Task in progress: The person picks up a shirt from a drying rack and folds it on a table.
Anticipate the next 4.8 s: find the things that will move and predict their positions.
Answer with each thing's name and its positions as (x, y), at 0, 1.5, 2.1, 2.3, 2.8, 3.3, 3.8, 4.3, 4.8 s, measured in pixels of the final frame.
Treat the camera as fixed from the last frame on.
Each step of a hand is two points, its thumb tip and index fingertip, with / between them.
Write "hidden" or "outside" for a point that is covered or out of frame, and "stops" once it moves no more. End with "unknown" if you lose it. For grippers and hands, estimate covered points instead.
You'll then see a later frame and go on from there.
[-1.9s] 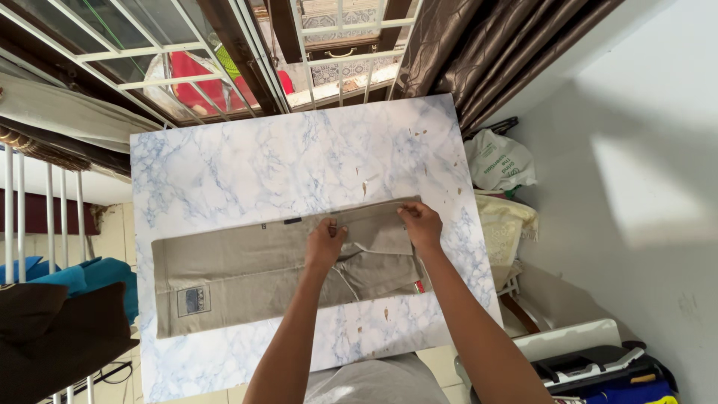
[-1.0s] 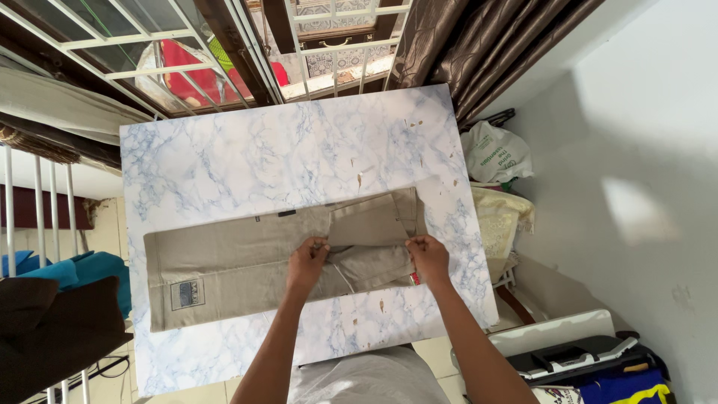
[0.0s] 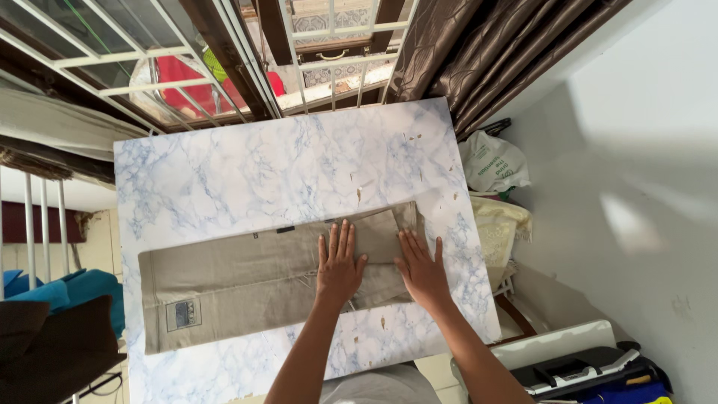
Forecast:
khaki printed T-shirt: (283, 279) (291, 278) (291, 274) (290, 271) (292, 275) (287, 280) (278, 294) (262, 321) (275, 315)
left hand: (365, 255)/(351, 226) (358, 252)/(338, 220) (356, 260)/(345, 231) (368, 285)/(355, 254) (306, 294)/(282, 272) (255, 330)/(216, 320) (214, 348)/(197, 334) (127, 358)/(107, 347) (144, 332)/(127, 326)
right hand: (397, 259)/(403, 233) (388, 233)/(402, 198) (358, 273)/(363, 243) (364, 279)/(364, 249) (379, 283)/(383, 250) (364, 292)/(368, 254) (344, 297)/(351, 270) (176, 355)/(183, 332) (148, 326)/(165, 314)

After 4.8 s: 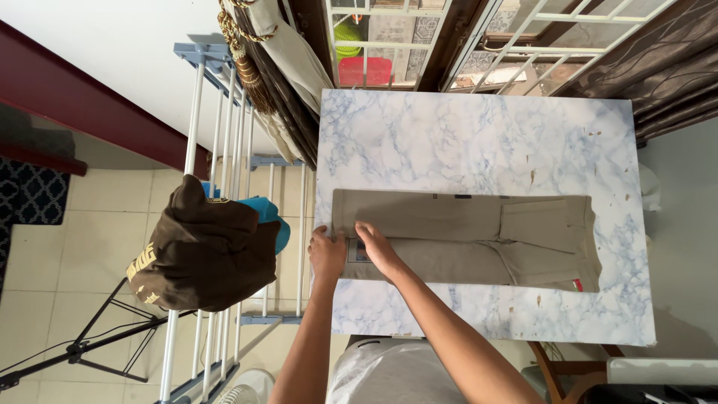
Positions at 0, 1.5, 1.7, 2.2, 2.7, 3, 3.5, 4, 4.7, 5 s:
khaki printed T-shirt: (462, 239) (515, 225) (522, 223) (518, 224) (519, 222) (524, 221) (525, 216) (518, 220) (511, 217) (508, 220)
left hand: (341, 234)/(323, 228) (477, 226)/(464, 219) (498, 223)/(486, 216) (505, 226)/(494, 215) (510, 226)/(496, 214) (509, 217)/(500, 213) (458, 214)/(444, 190) (440, 205)/(440, 181) stops
right hand: (359, 225)/(358, 222) (501, 216)/(473, 214) (526, 228)/(501, 228) (541, 239)/(516, 243) (540, 238)/(514, 243) (541, 238)/(520, 242) (490, 241)/(491, 213) (469, 219)/(475, 199) (444, 208)/(446, 181) (478, 204)/(488, 177)

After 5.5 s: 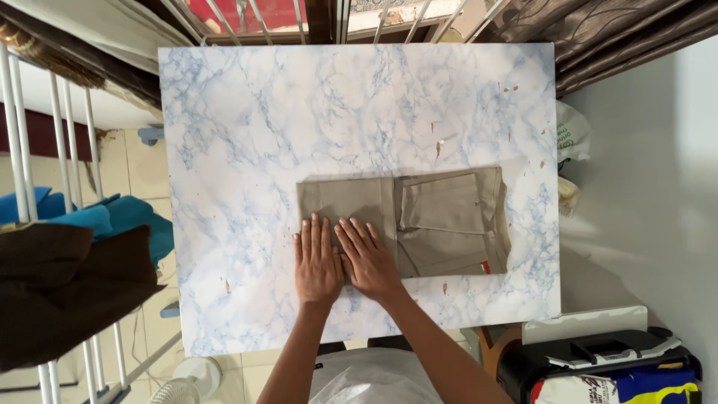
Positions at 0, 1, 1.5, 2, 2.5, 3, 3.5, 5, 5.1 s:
khaki printed T-shirt: (402, 227) (406, 242) (332, 271) (312, 294) (318, 309) (336, 310) (366, 316) (384, 286) (385, 287)
left hand: (336, 249)/(323, 221) (308, 256)/(294, 245) (223, 287)/(214, 275) (205, 318)/(201, 302) (221, 340)/(217, 320) (260, 343)/(253, 320) (337, 333)/(326, 309) (436, 295)/(422, 286) (437, 296)/(423, 286)
right hand: (343, 254)/(339, 226) (453, 264)/(464, 223) (396, 295)/(399, 264) (306, 279)/(308, 285) (308, 280)/(302, 286) (307, 276)/(299, 291) (360, 298)/(342, 281) (446, 311)/(438, 301) (446, 312)/(438, 302)

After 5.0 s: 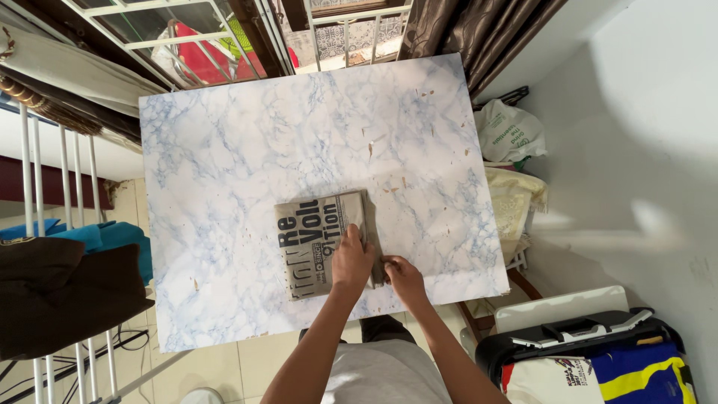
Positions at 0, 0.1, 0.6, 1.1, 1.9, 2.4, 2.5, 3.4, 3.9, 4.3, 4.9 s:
left hand: (368, 245)/(356, 238) (369, 245)/(356, 237) (372, 246)/(359, 237) (307, 245)/(298, 226) (296, 233)/(288, 208) (304, 237)/(288, 209) (302, 235)/(287, 209) (312, 257)/(297, 234) (292, 227)/(282, 207) (294, 229)/(289, 205) (302, 241)/(287, 219)
right hand: (386, 265)/(382, 259) (387, 265)/(382, 260) (383, 265)/(379, 261) (338, 256)/(343, 232) (303, 237)/(306, 214) (287, 234)/(292, 207) (299, 233)/(305, 203) (318, 257)/(318, 229) (322, 262)/(323, 234) (302, 235)/(297, 210) (336, 258)/(342, 228)

